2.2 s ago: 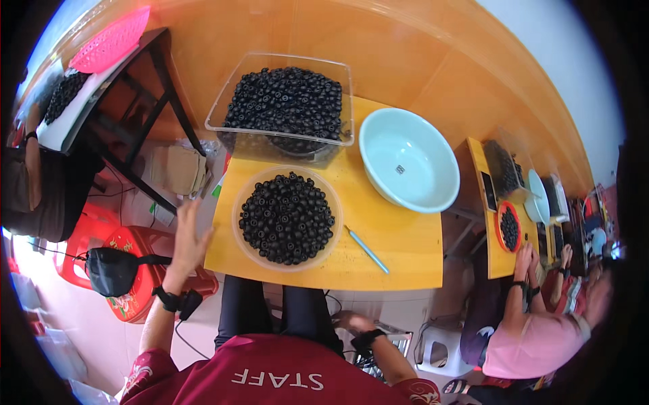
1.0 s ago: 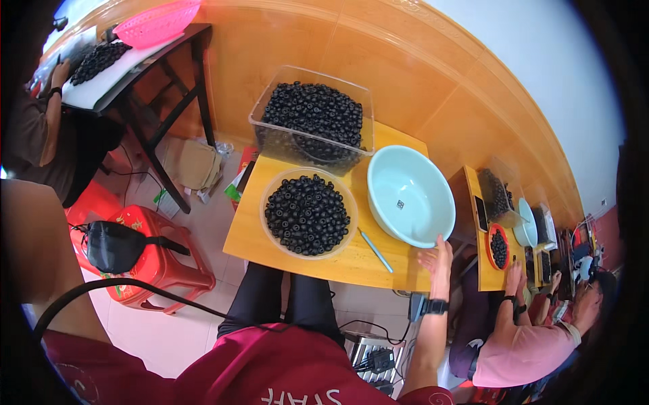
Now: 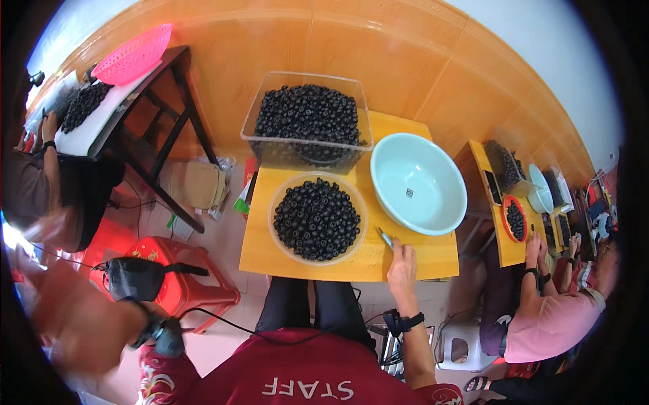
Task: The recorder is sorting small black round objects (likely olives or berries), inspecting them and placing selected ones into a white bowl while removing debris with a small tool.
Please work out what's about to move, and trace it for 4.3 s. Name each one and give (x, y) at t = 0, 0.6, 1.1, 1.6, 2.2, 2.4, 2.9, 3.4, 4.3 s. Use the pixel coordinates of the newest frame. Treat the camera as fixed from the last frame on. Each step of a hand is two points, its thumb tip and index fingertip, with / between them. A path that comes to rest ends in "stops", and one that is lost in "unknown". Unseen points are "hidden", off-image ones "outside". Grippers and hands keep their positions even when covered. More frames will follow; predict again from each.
light blue craft knife: (389, 243) (375, 262) (359, 266) (345, 276) (333, 288) (333, 288) (331, 284) stops
small black bead: hidden hidden (309, 253) (314, 271) (314, 273) (314, 274) stops
left hand: (125, 231)/(128, 207) (306, 249)/(309, 237) (305, 256)/(308, 245) (308, 273)/(314, 264) (307, 274)/(311, 264) (307, 275)/(311, 265) (304, 275)/(308, 266) (303, 274)/(307, 264) (302, 278)/(305, 273)
right hand: (398, 258)/(397, 239) (374, 270)/(374, 255) (355, 273)/(355, 260) (342, 283)/(339, 270) (331, 292)/(329, 278) (331, 292)/(330, 277) (334, 288)/(332, 274) (329, 292)/(327, 275) (330, 293)/(328, 276)

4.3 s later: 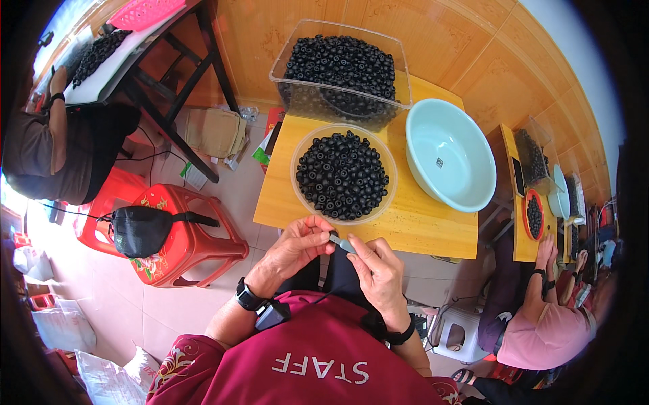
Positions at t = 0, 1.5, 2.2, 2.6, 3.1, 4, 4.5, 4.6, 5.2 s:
light blue craft knife: (350, 248) (371, 237) (411, 231) (410, 229) (411, 229) (372, 239) (369, 238) (369, 238) (401, 222)
small black bead: (334, 236) (339, 256) (404, 190) (426, 165) stops
small black bead: hidden hidden hidden hidden hidden (357, 220) (356, 223) (356, 223) (365, 246)
left hand: (324, 235)/(328, 230) (331, 249)/(334, 240) (441, 173)/(441, 164) (351, 166)/(352, 159) (344, 181)/(343, 174) (345, 218)/(353, 209) (345, 220)/(352, 213) (345, 220)/(351, 214) (354, 238)/(357, 234)
right hand: (351, 256)/(353, 237) (369, 246)/(371, 229) (408, 235)/(409, 224) (411, 235)/(411, 224) (410, 235)/(411, 225) (371, 245)/(374, 227) (369, 244)/(372, 227) (369, 245)/(372, 227) (400, 228)/(402, 214)

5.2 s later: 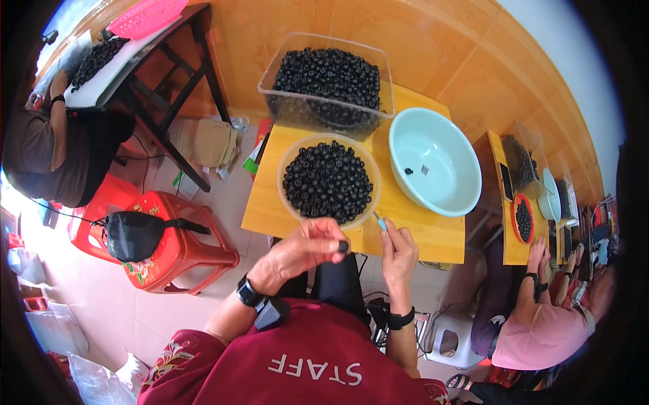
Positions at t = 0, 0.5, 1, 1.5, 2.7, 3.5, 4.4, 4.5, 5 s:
light blue craft knife: (384, 228) (387, 232) (388, 232) (388, 234) (361, 245) (364, 236) (382, 236) stops
small black bead: (343, 246) (399, 179) (432, 149) stops
small black bead: hidden hidden hidden hidden (344, 223) (342, 237) (404, 193) (410, 188) (436, 168)
left hand: (336, 242)/(339, 237) (398, 182)/(398, 174) (341, 183)/(343, 179) (343, 211)/(350, 208) (338, 220)/(346, 216) (338, 233)/(344, 230) (366, 202)/(362, 198) (386, 190)/(384, 187) (375, 187)/(378, 179)
right hand: (384, 233)/(386, 220) (388, 238)/(391, 228) (389, 238)/(392, 227) (389, 237)/(392, 229) (362, 251)/(365, 235) (368, 244)/(370, 231) (383, 242)/(384, 232) stops

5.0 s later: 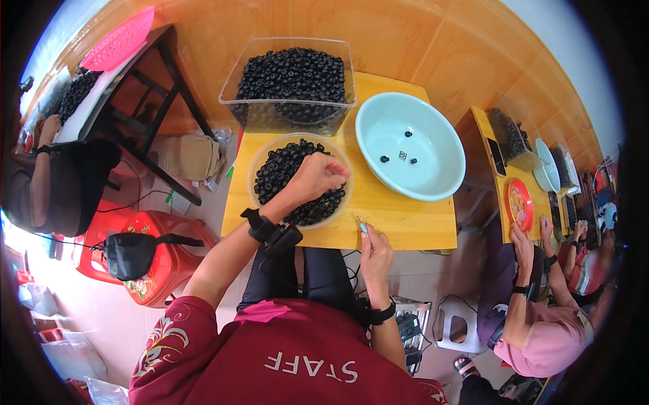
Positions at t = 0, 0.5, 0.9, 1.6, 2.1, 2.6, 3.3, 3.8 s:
light blue craft knife: (365, 230) (364, 230) (363, 231) (332, 236) (332, 237) (368, 225) stops
small black bead: hidden hidden (327, 204) (329, 221) (328, 223) (330, 233) (396, 169) (416, 144)
left hand: (346, 181)/(349, 173) (336, 195)/(342, 188) (313, 205)/(320, 196) (310, 222)/(311, 214) (308, 222)/(310, 219) (309, 231)/(312, 225) (391, 160)/(392, 154) (303, 196)/(306, 192)
right hand: (365, 235)/(366, 224) (366, 235)/(366, 225) (361, 236)/(363, 224) (334, 242)/(334, 226) (333, 242)/(333, 225) (368, 228)/(371, 216) stops

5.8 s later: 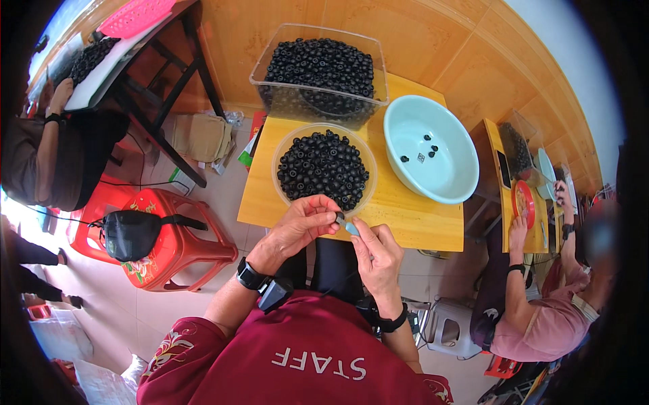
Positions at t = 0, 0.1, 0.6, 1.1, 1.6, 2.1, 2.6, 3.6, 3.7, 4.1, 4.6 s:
light blue craft knife: (353, 231) (353, 231) (384, 220) (377, 222) (377, 220) (377, 221) (382, 223) (349, 234) (349, 234) (360, 227) (371, 220)
small black bead: (340, 217) (340, 218) (342, 223) (374, 185) (441, 149) stops
small black bead: hidden hidden hidden hidden hidden hidden (339, 197) (338, 219) (338, 219) (337, 221) (340, 242)
left hand: (332, 214)/(336, 209) (332, 215)/(336, 210) (336, 221)/(340, 215) (371, 183)/(373, 177) (377, 160)/(376, 157) (356, 188)/(360, 182) (337, 194)/(340, 189) (330, 217)/(336, 211) (330, 217)/(335, 212) (329, 218)/(334, 213) (333, 231)/(337, 225)
right hand: (354, 237)/(357, 221) (355, 238)/(357, 221) (384, 224)/(385, 213) (379, 227)/(380, 218) (379, 226)/(380, 218) (378, 227)/(381, 218) (381, 227)/(382, 220) (349, 241)/(352, 226) (350, 241)/(353, 226) unknown

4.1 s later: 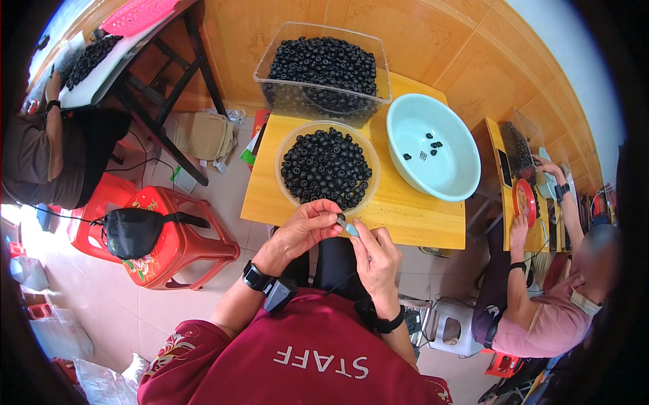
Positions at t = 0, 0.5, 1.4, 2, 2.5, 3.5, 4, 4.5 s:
light blue craft knife: (363, 224) (374, 217) (379, 220) (382, 219) (381, 219) (359, 231) stops
small black bead: (341, 218) (343, 238) (415, 167) (437, 138) stops
left hand: (332, 215)/(337, 209) (337, 227)/(341, 222) (411, 164)/(410, 159) (318, 172)/(319, 167) (339, 176)/(341, 173) (337, 207)/(343, 203) stops

